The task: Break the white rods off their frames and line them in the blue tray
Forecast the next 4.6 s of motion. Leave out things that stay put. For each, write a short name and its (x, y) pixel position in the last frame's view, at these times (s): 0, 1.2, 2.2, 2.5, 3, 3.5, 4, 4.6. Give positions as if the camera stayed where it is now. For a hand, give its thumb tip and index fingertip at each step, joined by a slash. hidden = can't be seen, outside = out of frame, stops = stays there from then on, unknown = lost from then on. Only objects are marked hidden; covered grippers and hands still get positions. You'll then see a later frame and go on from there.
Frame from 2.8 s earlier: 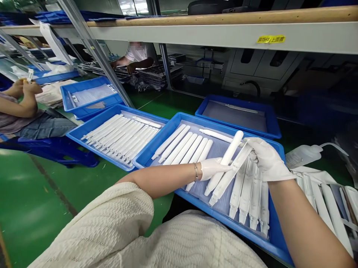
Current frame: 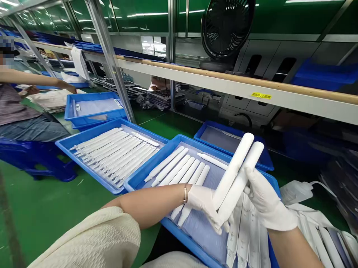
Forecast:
pair of white plastic rods: (237, 177) (235, 181) (231, 171) (234, 174) (241, 184) (235, 180) (245, 186) (243, 177)
left hand: (214, 233)/(232, 226) (230, 199)/(228, 188) (230, 199)/(224, 189) (227, 199)/(223, 186) (237, 231)/(245, 201) (236, 207)/(229, 204) (237, 216)/(227, 205) (233, 201)/(225, 193)
right hand: (242, 169)/(237, 172) (242, 170)/(239, 171) (233, 171)/(230, 172) (225, 173)/(227, 177) (239, 172)/(236, 176) (222, 178)/(227, 179) unknown

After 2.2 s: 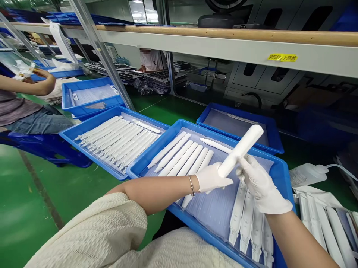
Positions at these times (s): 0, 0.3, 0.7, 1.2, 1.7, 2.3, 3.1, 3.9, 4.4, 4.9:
pair of white plastic rods: (236, 156) (239, 159) (247, 170) (240, 165) (251, 171) (250, 163) (247, 168) (244, 187) (238, 190) (234, 195)
left hand: (234, 184)/(228, 173) (231, 183)/(226, 171) (241, 217)/(251, 186) (240, 192)/(232, 189) (241, 201)/(230, 190) (238, 186)/(229, 178) unknown
right hand: (238, 156)/(235, 156) (229, 159)/(231, 162) (245, 157)/(241, 161) (225, 164)/(231, 165) unknown

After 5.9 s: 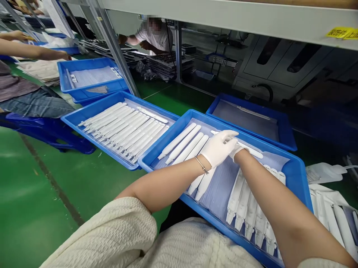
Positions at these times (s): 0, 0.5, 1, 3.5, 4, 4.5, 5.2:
pair of white plastic rods: (204, 177) (206, 174) (210, 169) (268, 154) (271, 177) (273, 155) (287, 159)
left hand: (235, 141)/(239, 135) (229, 134)/(231, 128) (228, 155)/(227, 150) (258, 201)/(261, 196) (255, 218)/(254, 214) (246, 208)/(253, 202) (258, 208)/(264, 188)

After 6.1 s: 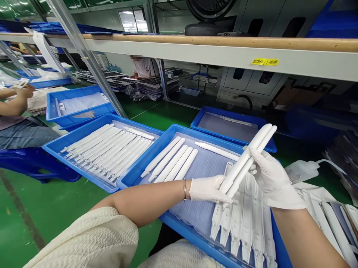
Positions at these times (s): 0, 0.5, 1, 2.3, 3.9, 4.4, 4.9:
pair of white plastic rods: (246, 163) (242, 165) (241, 158) (259, 172) (242, 178) (236, 178) (212, 187)
left hand: (235, 211)/(237, 192) (234, 216)/(239, 200) (225, 189)/(222, 175) (242, 209)/(227, 202) (237, 210)/(225, 204) (233, 202)/(223, 198) (213, 180)/(210, 176)
right hand: (249, 149)/(246, 151) (246, 155)/(237, 153) (233, 153)/(234, 160) (303, 111)/(282, 130) (268, 138)/(265, 143) (255, 134)/(254, 141) (215, 150)/(219, 156)

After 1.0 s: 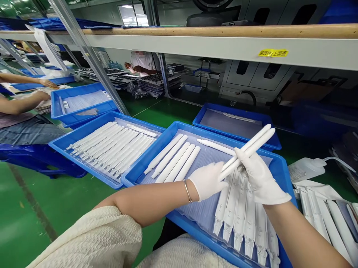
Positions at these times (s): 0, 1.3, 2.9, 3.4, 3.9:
pair of white plastic rods: (245, 155) (264, 169) (246, 175) (240, 175) (215, 183)
left hand: (228, 186)/(225, 172) (246, 206)/(230, 199) (241, 206)/(228, 201) (236, 199)/(226, 195) (216, 177)/(212, 173)
right hand: (236, 150)/(237, 157) (313, 105)/(289, 125) (274, 134)/(270, 139) (260, 130)/(258, 137) (217, 147)/(222, 153)

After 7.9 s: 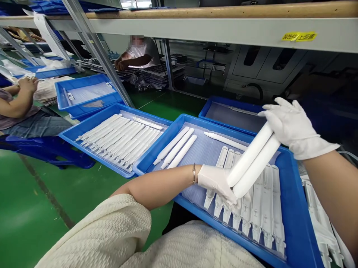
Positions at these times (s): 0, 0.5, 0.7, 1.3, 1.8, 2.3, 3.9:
pair of white plastic rods: (253, 161) (260, 149) (263, 151) (267, 147) (263, 147) (262, 151) (248, 142)
left hand: (231, 213)/(250, 200) (227, 203)/(246, 196) (228, 203)/(246, 198) (246, 183)/(241, 163) (248, 180)/(252, 169) unknown

